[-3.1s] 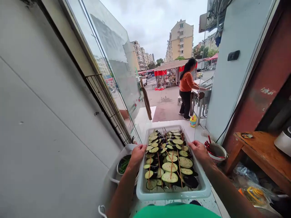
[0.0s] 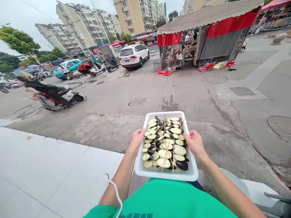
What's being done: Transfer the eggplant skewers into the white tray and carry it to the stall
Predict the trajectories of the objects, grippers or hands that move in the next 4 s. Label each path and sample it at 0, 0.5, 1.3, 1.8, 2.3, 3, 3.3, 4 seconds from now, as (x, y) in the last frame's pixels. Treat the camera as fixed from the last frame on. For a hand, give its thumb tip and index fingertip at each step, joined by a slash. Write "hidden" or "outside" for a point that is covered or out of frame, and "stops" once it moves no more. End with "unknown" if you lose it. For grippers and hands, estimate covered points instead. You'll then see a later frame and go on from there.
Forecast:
white tray of eggplant skewers: (165, 145) (189, 117) (228, 124) outside outside outside outside (223, 115)
left hand: (146, 128)/(145, 135) (171, 108)/(168, 113) (217, 106)/(212, 109) outside/(284, 175) outside outside outside/(286, 184) (209, 103)/(209, 105)
right hand: (185, 134)/(188, 137) (203, 107)/(206, 110) (255, 129)/(254, 138) outside unknown

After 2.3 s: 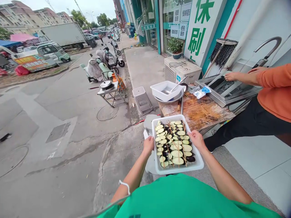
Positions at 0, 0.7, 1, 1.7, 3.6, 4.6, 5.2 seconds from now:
white tray of eggplant skewers: (175, 144) (167, 149) (143, 161) outside outside outside outside
left hand: (154, 137)/(154, 141) (150, 143)/(148, 150) (124, 158)/(124, 165) outside outside outside outside
right hand: (188, 132)/(192, 136) (181, 135)/(186, 137) (160, 145)/(163, 147) (44, 197)/(63, 186) outside outside outside

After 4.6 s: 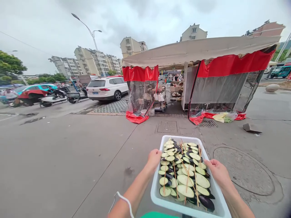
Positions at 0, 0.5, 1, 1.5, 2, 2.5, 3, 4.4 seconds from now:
white tray of eggplant skewers: (185, 172) (177, 117) (177, 100) (178, 97) (178, 93) (177, 89) (176, 87) (181, 85)
left hand: (161, 150)/(159, 155) (167, 112)/(166, 114) unknown
right hand: (204, 158)/(209, 165) (185, 112)/(187, 115) (183, 101)/(184, 101) (183, 95)/(184, 95) (182, 90)/(183, 91) (179, 88)/(180, 89) (179, 86)/(180, 86) (183, 84)/(184, 85)

